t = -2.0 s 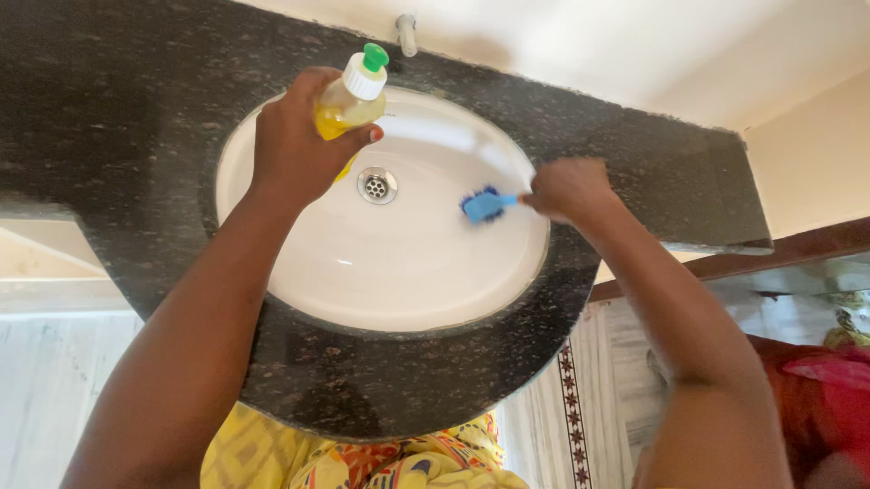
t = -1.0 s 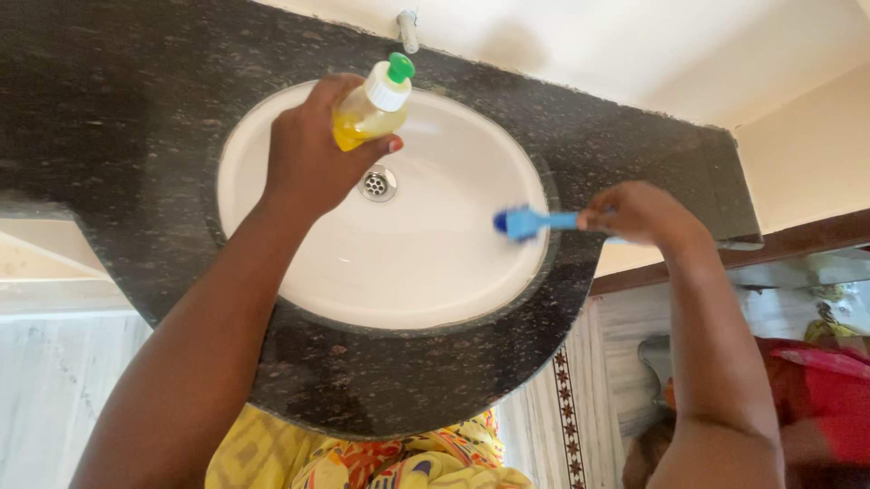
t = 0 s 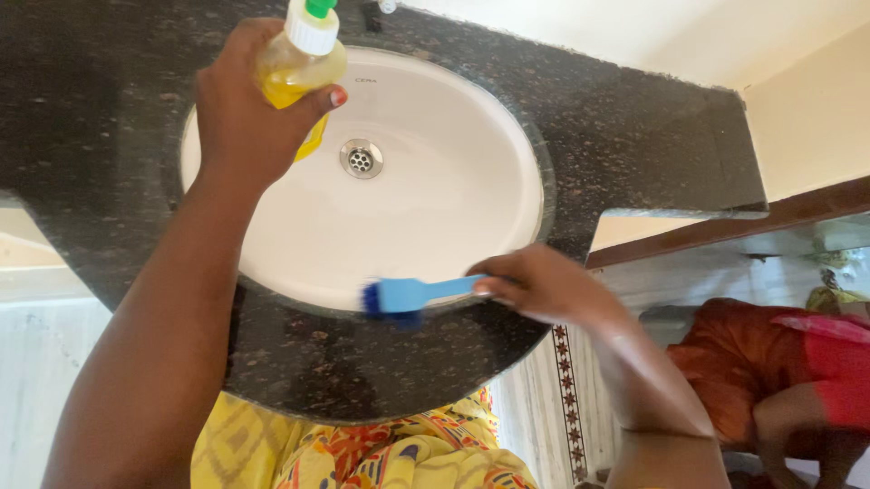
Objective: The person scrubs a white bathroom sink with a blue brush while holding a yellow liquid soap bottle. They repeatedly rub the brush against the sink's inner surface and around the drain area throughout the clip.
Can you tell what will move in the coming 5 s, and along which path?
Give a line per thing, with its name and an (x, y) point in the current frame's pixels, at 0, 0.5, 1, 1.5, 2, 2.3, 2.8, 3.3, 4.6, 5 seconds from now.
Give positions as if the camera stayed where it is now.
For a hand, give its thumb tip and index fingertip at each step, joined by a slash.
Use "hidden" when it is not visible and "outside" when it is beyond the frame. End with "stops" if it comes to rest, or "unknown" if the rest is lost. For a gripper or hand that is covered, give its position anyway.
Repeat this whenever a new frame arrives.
yellow liquid soap bottle: (299, 75) (304, 69) (281, 102) (255, 107) (284, 125) (284, 114) (295, 120) (253, 90) (160, 58) (222, 74)
blue scrub brush: (432, 291) (364, 278) (431, 299) (456, 306) (386, 288) (333, 262) (363, 264) (393, 276) (307, 74) (393, 57)
left hand: (340, 99)/(287, 39) (344, 99)/(292, 35) (326, 124)/(270, 62) (302, 126)/(239, 64) (328, 147)/(275, 76) (327, 142)/(280, 73) (334, 145)/(282, 78) (301, 112)/(233, 48) (221, 62)/(121, 14) (270, 87)/(191, 28)
right hand: (482, 285)/(475, 277) (417, 274)/(412, 257) (471, 289)/(462, 274) (491, 310)/(470, 284) (426, 294)/(407, 269) (383, 259)/(369, 239) (408, 247)/(390, 233) (433, 269)/(418, 252) (348, 91)/(345, 80) (423, 65)/(417, 54)

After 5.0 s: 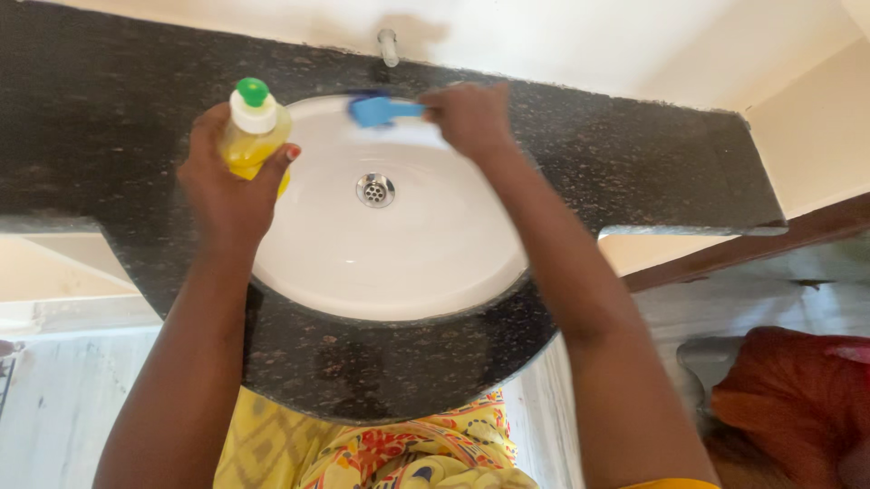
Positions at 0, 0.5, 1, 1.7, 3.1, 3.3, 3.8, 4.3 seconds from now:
yellow liquid soap bottle: (257, 141) (262, 146) (269, 145) (270, 145) (302, 157) (296, 154) (299, 154) (330, 161)
blue scrub brush: (400, 109) (363, 112) (545, 170) (491, 112) (475, 276) (556, 221) (439, 258) (442, 153)
left hand: (294, 146)/(234, 110) (303, 154)/(244, 115) (310, 158)/(252, 114) (311, 158)/(256, 117) (338, 177)/(287, 127) (334, 172)/(284, 123) (333, 173)/(284, 127) (355, 186)/(322, 136)
right hand: (425, 113)/(420, 104) (383, 113)/(389, 105) (565, 161)/(573, 164) (517, 112)/(523, 112) (517, 264)/(519, 262) (580, 216)/(586, 211) (451, 240)/(480, 246) (446, 156)/(471, 148)

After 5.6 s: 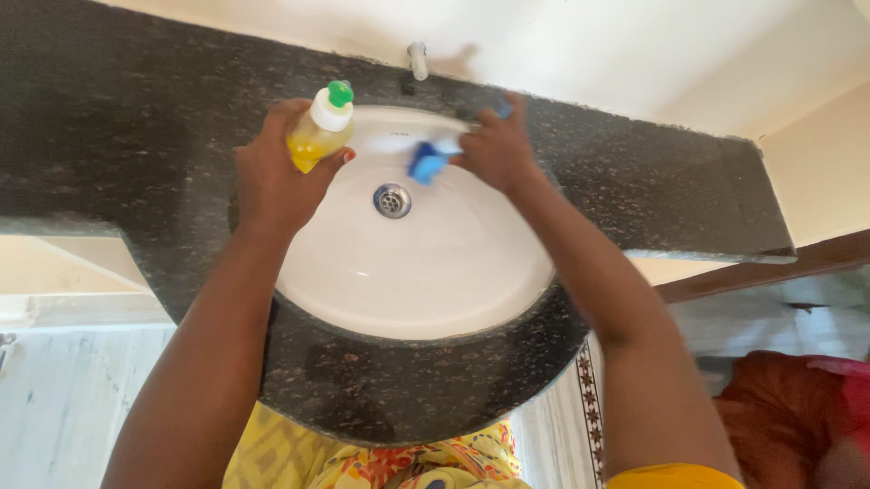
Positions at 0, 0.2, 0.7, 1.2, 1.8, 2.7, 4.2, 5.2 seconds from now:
yellow liquid soap bottle: (318, 134) (331, 132) (334, 136) (341, 139) (342, 138) (326, 144) (342, 146) (342, 148)
blue scrub brush: (444, 158) (494, 222) (362, 177) (421, 250) (405, 163) (397, 239) (362, 215) (442, 197)
left hand: (354, 153)/(307, 105) (364, 155)/(318, 102) (367, 157)/(322, 103) (371, 165)/(330, 112) (370, 166)/(331, 112) (361, 162)/(316, 111) (372, 167)/(330, 114) (373, 170)/(331, 116)
right hand: (445, 166)/(466, 154) (495, 222)/(520, 222) (369, 180)/(395, 183) (425, 255)/(455, 260) (418, 173)/(418, 176) (424, 226)/(431, 222) (383, 214)/(392, 217) (448, 194)/(460, 195)

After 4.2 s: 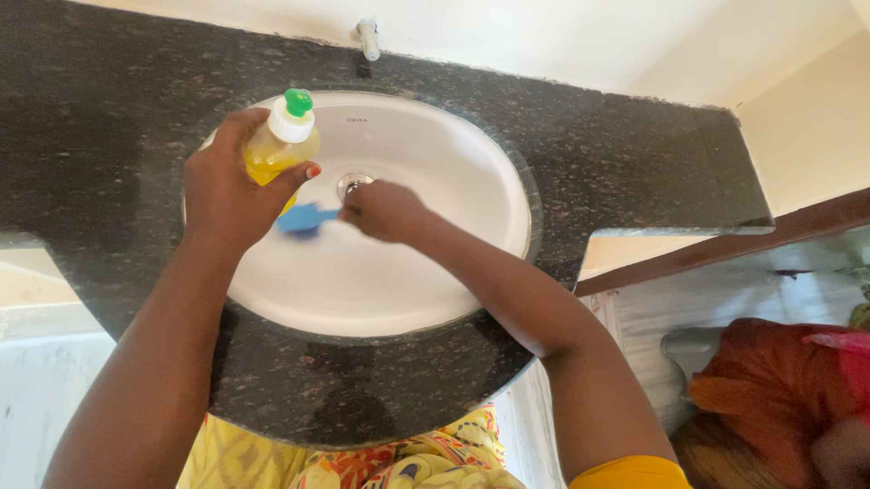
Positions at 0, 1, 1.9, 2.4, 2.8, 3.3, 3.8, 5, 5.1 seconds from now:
blue scrub brush: (324, 216) (407, 193) (342, 250) (354, 242) (385, 202) (375, 199) (364, 208) (374, 198) (372, 203)
right hand: (345, 215)/(356, 216) (413, 189)/(426, 189) (370, 233)/(385, 233) (376, 226)/(393, 228) (388, 202)/(405, 204) (380, 198)/(399, 204) (372, 205)/(386, 211) (378, 197)/(397, 203) (379, 202)/(395, 207)

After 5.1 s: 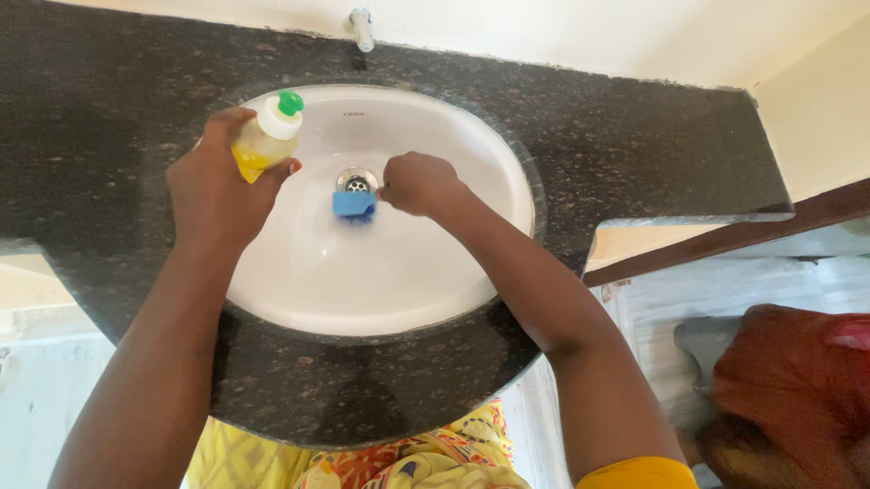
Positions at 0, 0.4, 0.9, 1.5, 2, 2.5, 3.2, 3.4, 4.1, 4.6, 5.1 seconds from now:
blue scrub brush: (371, 200) (351, 206) (316, 239) (319, 232) (301, 248) (307, 247) (322, 236) (334, 210) (350, 181) (347, 189) (332, 213)
right hand: (377, 199)/(395, 203) (378, 204)/(375, 207) (356, 226)/(354, 233) (345, 223)/(355, 224) (336, 238)/(345, 240) (338, 234)/(351, 235) (346, 231)/(360, 230) (352, 205)/(366, 209) (360, 189)/(375, 193) (364, 191)/(372, 189) (354, 210)/(364, 210)

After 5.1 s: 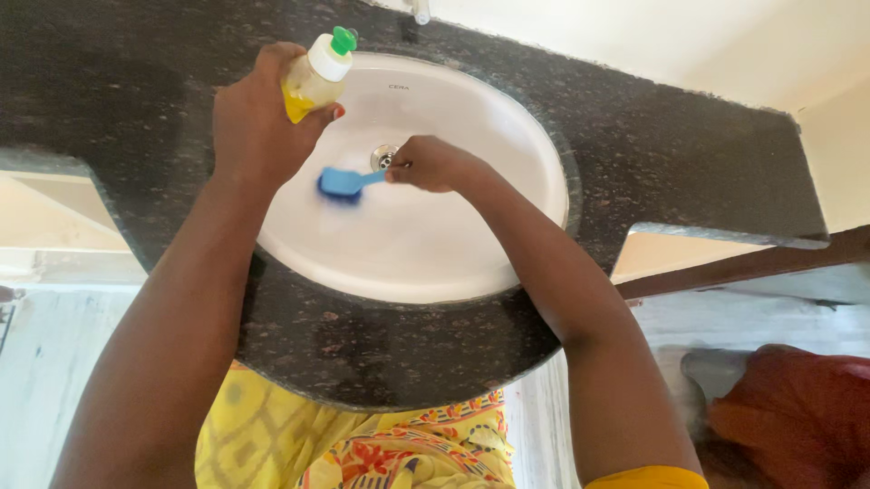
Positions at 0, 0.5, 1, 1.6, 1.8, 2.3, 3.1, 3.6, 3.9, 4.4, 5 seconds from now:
yellow liquid soap bottle: (315, 80) (314, 85) (312, 79) (311, 90) (321, 90) (320, 85) (321, 89) (323, 92) (325, 92) (326, 90) (332, 89)
blue scrub brush: (364, 179) (344, 196) (325, 204) (333, 208) (339, 195) (328, 199) (377, 148) (343, 169) (332, 174) (398, 133) (428, 132)
left hand: (342, 111)/(297, 52) (344, 117)/(299, 60) (344, 115)/(297, 49) (343, 120)/(299, 56) (350, 122)/(307, 61) (349, 118)/(306, 55) (352, 121)/(307, 56) (352, 121)/(308, 57) (355, 120)/(310, 58) stops
right hand: (386, 179)/(396, 181) (377, 188)/(385, 193) (357, 208)/(367, 210) (364, 205)/(371, 207) (367, 189)/(378, 195) (363, 197)/(373, 205) (387, 156)/(400, 164) (368, 165)/(378, 178) (354, 179)/(364, 180) (396, 144)/(410, 152) (451, 131)/(448, 137)

